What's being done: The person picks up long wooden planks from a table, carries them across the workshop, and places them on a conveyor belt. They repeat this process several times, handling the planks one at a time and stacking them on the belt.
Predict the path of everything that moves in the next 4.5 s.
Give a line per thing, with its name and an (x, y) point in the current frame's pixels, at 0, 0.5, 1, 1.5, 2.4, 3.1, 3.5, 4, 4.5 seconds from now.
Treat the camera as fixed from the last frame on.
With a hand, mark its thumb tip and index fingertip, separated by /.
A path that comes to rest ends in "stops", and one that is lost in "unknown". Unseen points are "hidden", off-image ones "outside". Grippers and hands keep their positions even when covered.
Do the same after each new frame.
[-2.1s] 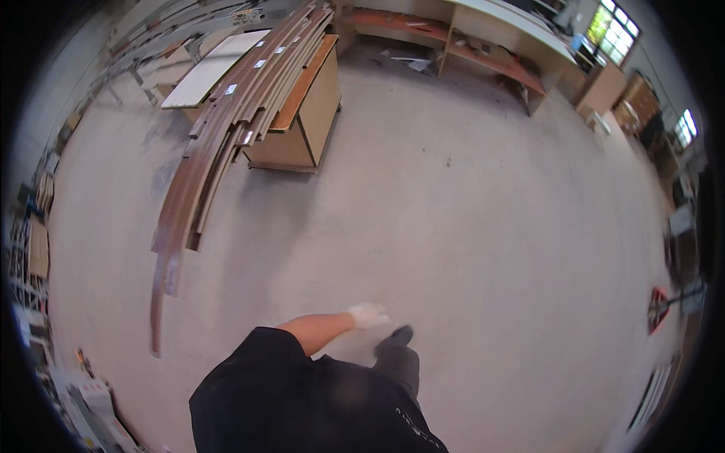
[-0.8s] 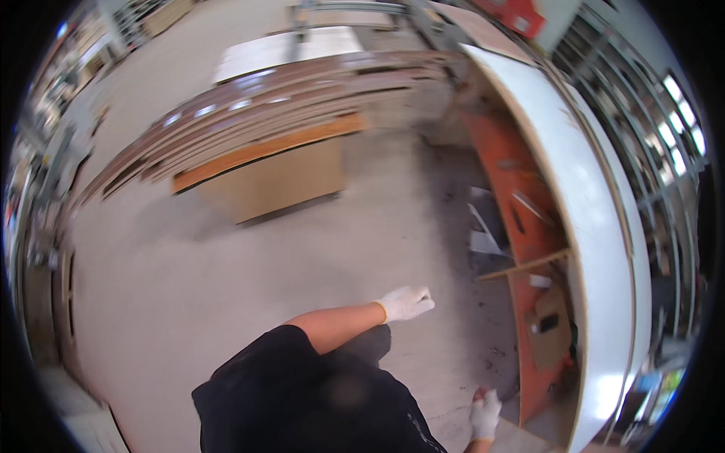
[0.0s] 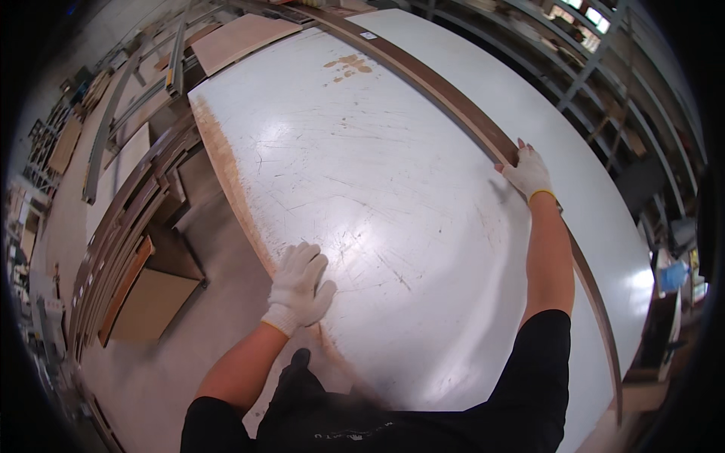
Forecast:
pair of brown wooden planks: (498, 147) (529, 191) (533, 214) (519, 343) outside hidden outside (87, 386) (120, 281)
left hand: (328, 284)/(322, 269) (323, 280)/(321, 260) (319, 267)/(315, 248) (335, 284)/(325, 267) (445, 444)/(445, 434) outside (142, 436)/(137, 414) (92, 387)/(89, 369) (79, 363)/(81, 361)
right hand: (501, 171)/(520, 145) (569, 269)/(585, 240) (562, 276)/(581, 242) (504, 383)/(532, 352) outside outside outside (145, 352)/(104, 329) (88, 310)/(77, 304)

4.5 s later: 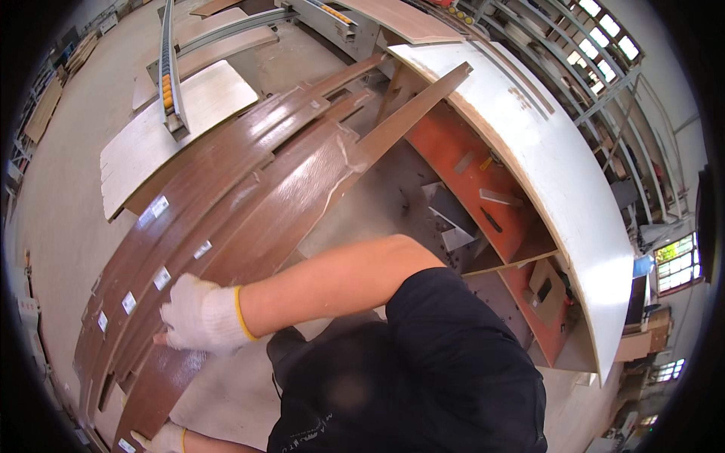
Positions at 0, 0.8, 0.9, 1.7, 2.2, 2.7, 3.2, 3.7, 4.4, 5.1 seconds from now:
pair of brown wooden planks: (227, 274) (164, 274) (166, 276) (151, 304) (151, 313) (141, 278) (158, 234) (179, 223) (139, 179) (139, 179)
left hand: (129, 424)/(126, 416) (83, 396)/(80, 389) (81, 391)/(79, 384) (120, 348)/(123, 341) (126, 351)/(149, 363) (127, 307)/(133, 326) (127, 272)/(117, 268) (132, 264)/(130, 270) (113, 257)/(114, 251) (477, 165)/(476, 153)
right hand: (211, 344)/(164, 336) (130, 353)/(115, 343) (128, 355)/(114, 347) (201, 268)/(164, 259) (208, 271)/(172, 263) (216, 211)/(178, 203) (235, 186)/(201, 170) (249, 147)/(245, 136) (353, 201)/(335, 179) (551, 164)/(559, 158)

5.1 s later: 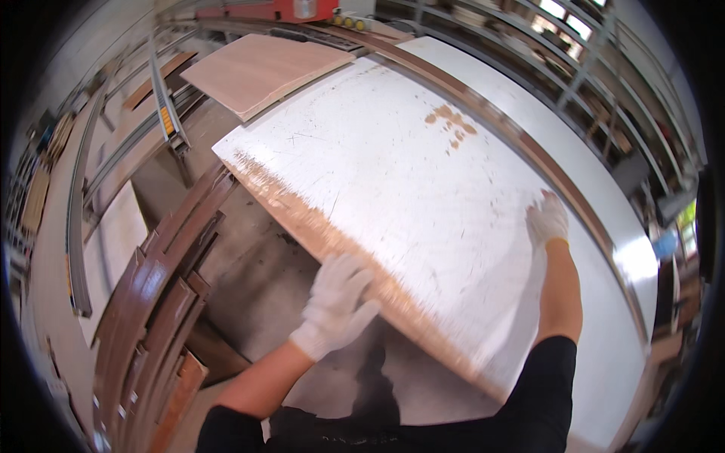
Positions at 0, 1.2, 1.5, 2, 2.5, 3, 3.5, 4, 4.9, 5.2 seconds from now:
long brown wooden plank: (487, 114) (523, 298) (542, 393) outside hidden outside (153, 437) (105, 433) (115, 426) (110, 419)
wooden cart loaded with planks: (164, 334) (164, 334) (164, 334) (164, 334) (164, 334) (164, 334) (164, 334) (164, 334) (164, 334) (210, 397)
left hand: (365, 304)/(363, 282) (562, 382)/(566, 374) (551, 422)/(563, 411) outside unknown
right hand: (534, 207)/(547, 191) (553, 423)/(586, 388) outside/(589, 427) outside outside outside outside/(124, 444) (133, 373)/(112, 363) (170, 328)/(147, 317) (123, 336)/(132, 326)

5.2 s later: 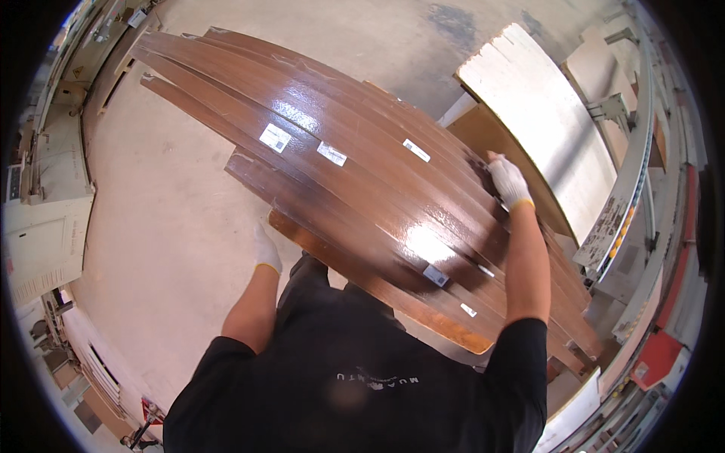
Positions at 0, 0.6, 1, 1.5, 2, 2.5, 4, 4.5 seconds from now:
wooden cart loaded with planks: (379, 210) (387, 226) (416, 202) (396, 199) (401, 186) (393, 170) (349, 141) (353, 139)
left hand: (254, 221)/(266, 223) (287, 240)/(303, 236) (290, 206)/(311, 207) (281, 216)/(300, 216) (296, 190)/(311, 195) (286, 145)/(302, 161) (277, 72)/(281, 95) (284, 61)/(290, 80)
right hand: (491, 154)/(490, 154) (489, 160)/(501, 175) (510, 146)/(507, 151) (487, 141)/(480, 146) (490, 149)/(493, 163) (491, 174)/(484, 173) (449, 179)/(443, 193) (453, 175)/(445, 191)

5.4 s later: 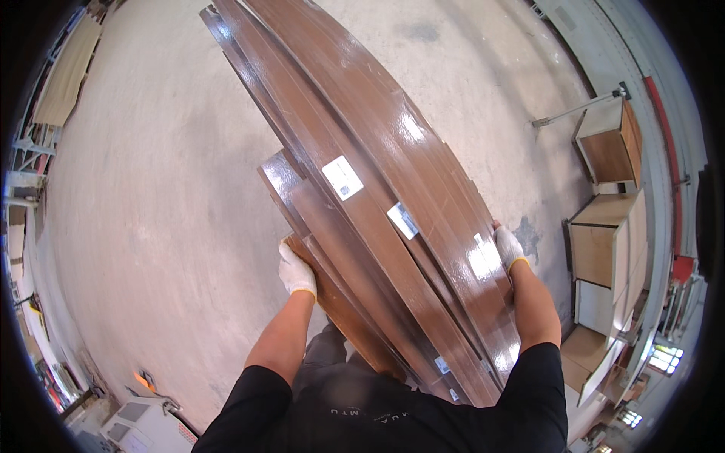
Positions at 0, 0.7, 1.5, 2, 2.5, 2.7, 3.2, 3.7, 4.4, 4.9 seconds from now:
wooden cart loaded with planks: (385, 249) (315, 167) (243, 154) (248, 155) (241, 109) (244, 93) (241, 61) (221, 41) (195, 17) (223, 4)
left hand: (281, 238)/(295, 243) (195, 144)/(211, 143) (159, 176)/(179, 168) (161, 188)/(184, 189) (152, 147)/(175, 149) (149, 132)/(174, 137) (151, 109)/(175, 117) (138, 94)/(163, 103) (120, 65)/(142, 71) (136, 44)/(154, 56)
right hand: (495, 217)/(497, 231) (396, 100)/(400, 113) (358, 84)/(370, 98) (371, 104)/(378, 114) (365, 44)/(376, 65) (376, 34)/(384, 54) (353, 10)/(362, 27) outside outside outside

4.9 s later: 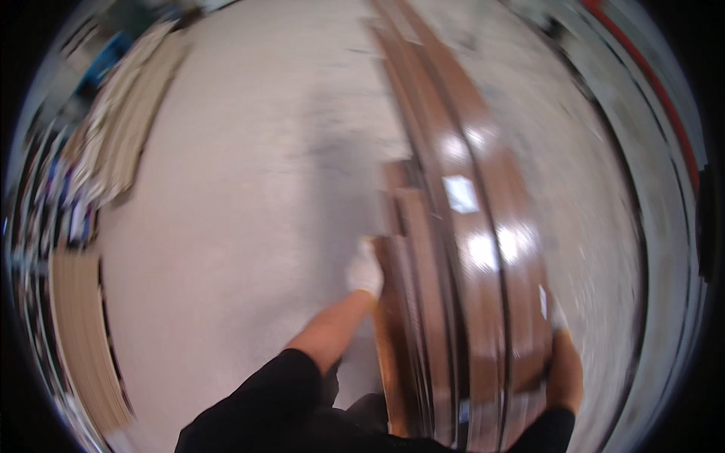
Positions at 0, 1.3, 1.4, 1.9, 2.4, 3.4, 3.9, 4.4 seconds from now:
wooden cart loaded with planks: (459, 277) (473, 245) (476, 243) (478, 248) (477, 233) (471, 239) stops
left hand: (365, 241)/(367, 262) (376, 188)/(379, 212) (382, 188)/(383, 212) (381, 201)/(380, 226) (381, 188)/(381, 214) (376, 188)/(377, 212) (377, 200)/(381, 225) (376, 191)/(380, 216)
right hand: (548, 286)/(537, 282) (554, 270)/(545, 266) (550, 270)/(543, 267) (556, 279)/(549, 274) (556, 268)/(550, 269) (555, 265)/(542, 265) (553, 275)/(539, 283) (552, 274)/(541, 272)

